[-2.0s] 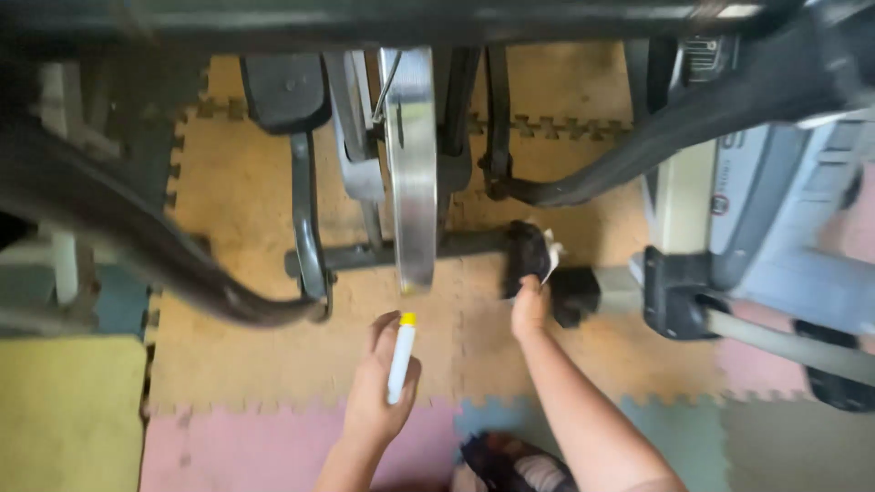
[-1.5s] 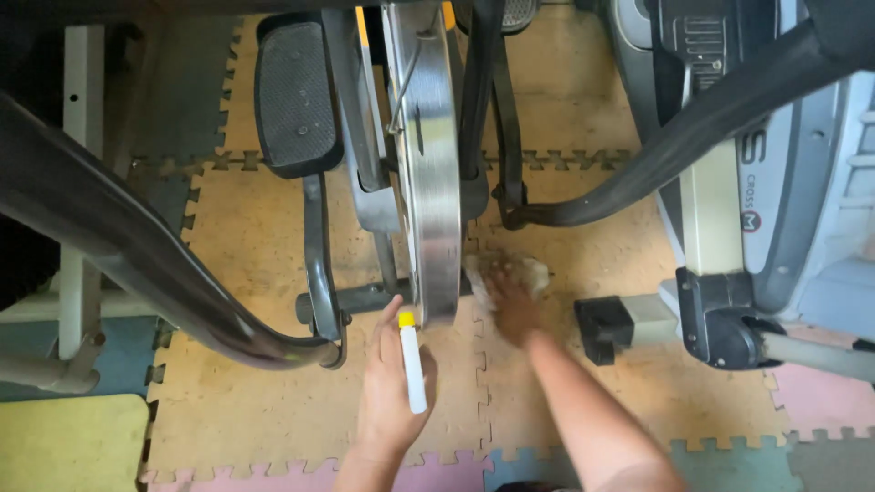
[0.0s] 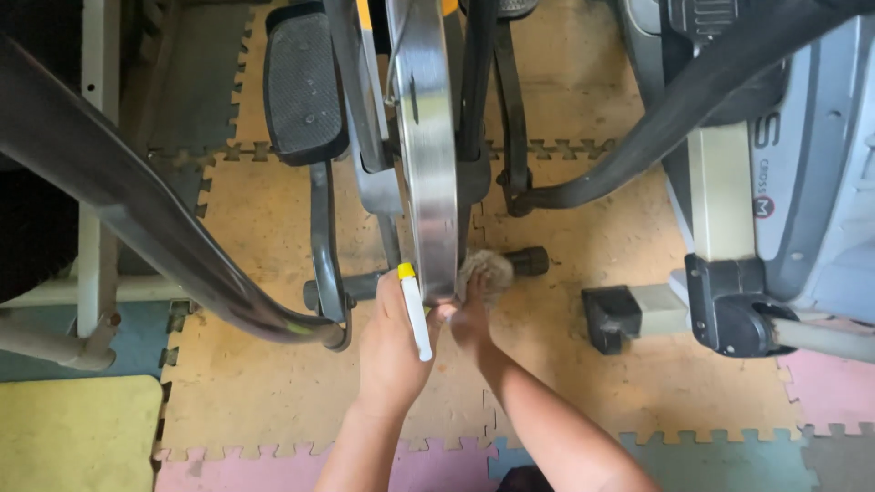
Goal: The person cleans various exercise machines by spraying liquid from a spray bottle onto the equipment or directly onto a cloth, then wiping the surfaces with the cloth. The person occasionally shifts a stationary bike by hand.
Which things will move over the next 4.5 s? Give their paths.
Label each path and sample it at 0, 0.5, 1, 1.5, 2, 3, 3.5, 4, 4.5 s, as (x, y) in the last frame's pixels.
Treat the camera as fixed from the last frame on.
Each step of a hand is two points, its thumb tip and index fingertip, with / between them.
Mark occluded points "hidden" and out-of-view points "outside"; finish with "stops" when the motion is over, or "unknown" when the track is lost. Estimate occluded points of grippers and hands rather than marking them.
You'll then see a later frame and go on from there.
yellow spray bottle with white trigger head: (416, 317) (417, 321) (413, 325) (420, 318) (342, 379) (311, 411) (324, 399) (348, 394) (367, 396)
dirty white cleaning cloth: (485, 273) (477, 263) (418, 304) (357, 347) (296, 303) (309, 287) (319, 294) (438, 308) (495, 161)
left hand: (452, 311)/(410, 278) (455, 316)/(414, 283) (448, 316)/(403, 279) (459, 307)/(413, 272) (370, 366)/(343, 322) (324, 412)/(296, 361) (334, 398)/(310, 358) (358, 370)/(321, 343) (368, 357)/(334, 339)
right hand: (453, 303)/(472, 266) (449, 305)/(467, 264) (423, 288)/(422, 272) (434, 319)/(419, 314) (396, 316)/(371, 300) (335, 298)/(324, 268) (375, 288)/(381, 275) (457, 277)/(453, 282) (475, 194)/(451, 161)

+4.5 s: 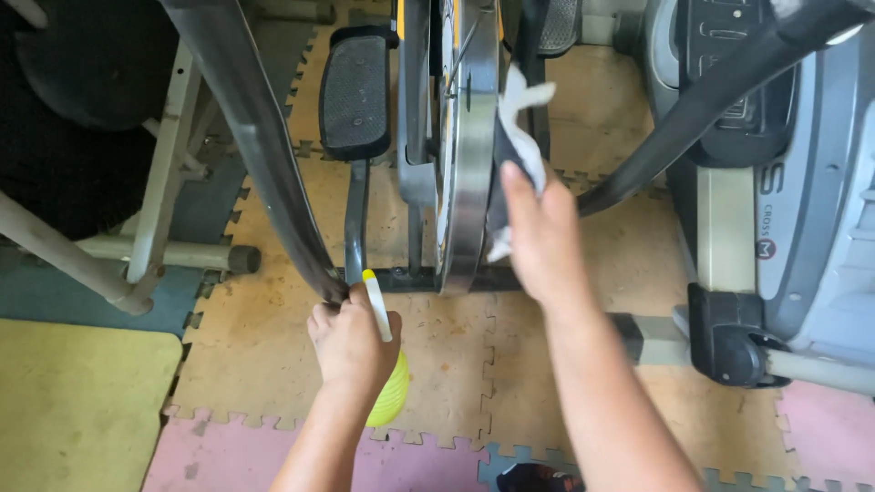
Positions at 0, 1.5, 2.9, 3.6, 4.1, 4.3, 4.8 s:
yellow spray bottle with white trigger head: (383, 348) (400, 334) (412, 327) (409, 326) (409, 329) (405, 321) (400, 322)
dirty white cleaning cloth: (514, 157) (484, 204) (459, 145) (471, 202) (474, 229) (475, 239) (478, 262)
black and orange elliptical bike: (462, 144) (471, 134) (456, 106) (468, 116) (463, 130) (462, 127) (477, 121)
left hand: (388, 316)/(362, 297) (407, 318)/(375, 296) (420, 316)/(401, 284) (415, 315)/(398, 284) (414, 315)/(395, 288) (412, 311)/(392, 285) (409, 313)/(384, 275)
right hand: (496, 180)/(481, 155) (448, 246)/(441, 231) (429, 200)/(416, 172) (437, 243)/(430, 222) (458, 64)/(444, 82) (460, 5)/(446, 59) (446, 289)/(439, 277)

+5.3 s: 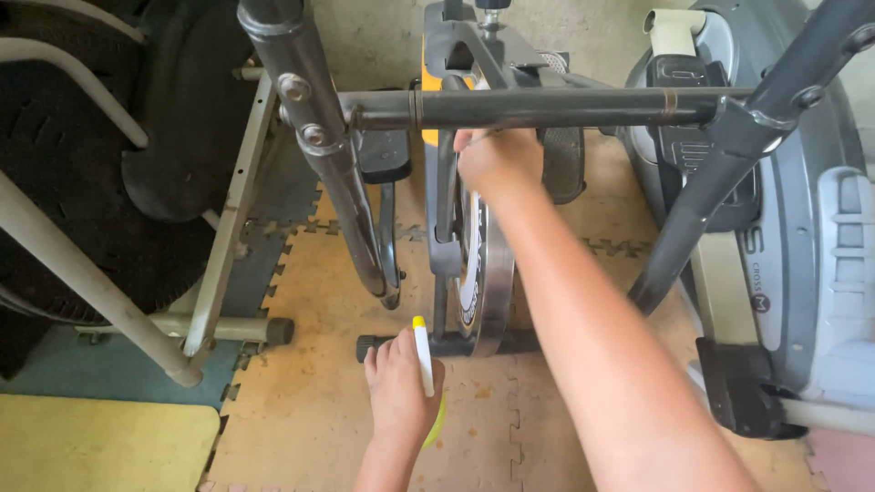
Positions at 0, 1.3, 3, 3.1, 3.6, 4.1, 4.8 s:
yellow spray bottle with white trigger head: (428, 376) (414, 369) hidden outside hidden hidden hidden
right hand: (474, 140)/(464, 153) (500, 86)/(558, 86) unknown

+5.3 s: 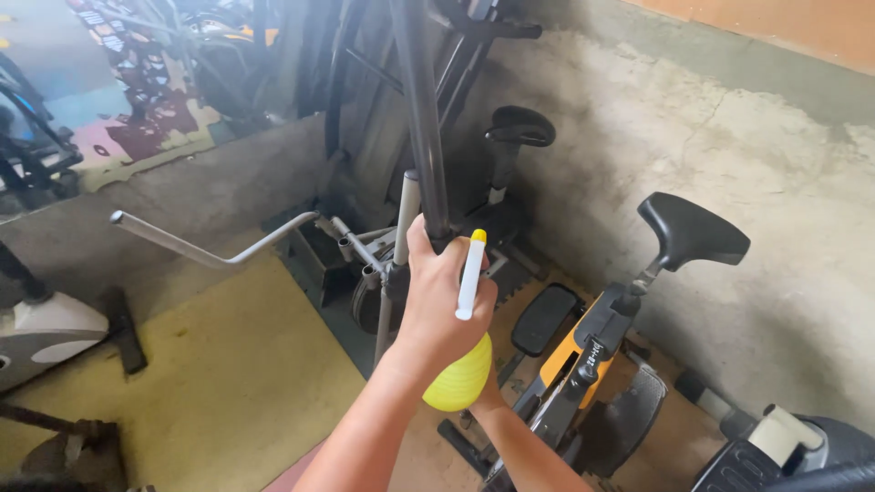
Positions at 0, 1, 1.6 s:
yellow spray bottle with white trigger head: (458, 348) (444, 322) (460, 348)
black and orange elliptical bike: (574, 390) (537, 323) (552, 353)
left hand: (478, 281)/(479, 255) (452, 287)/(455, 258) (472, 301)/(470, 270)
right hand: (439, 350)/(448, 319) (443, 342)/(444, 333) (443, 364)/(447, 337)

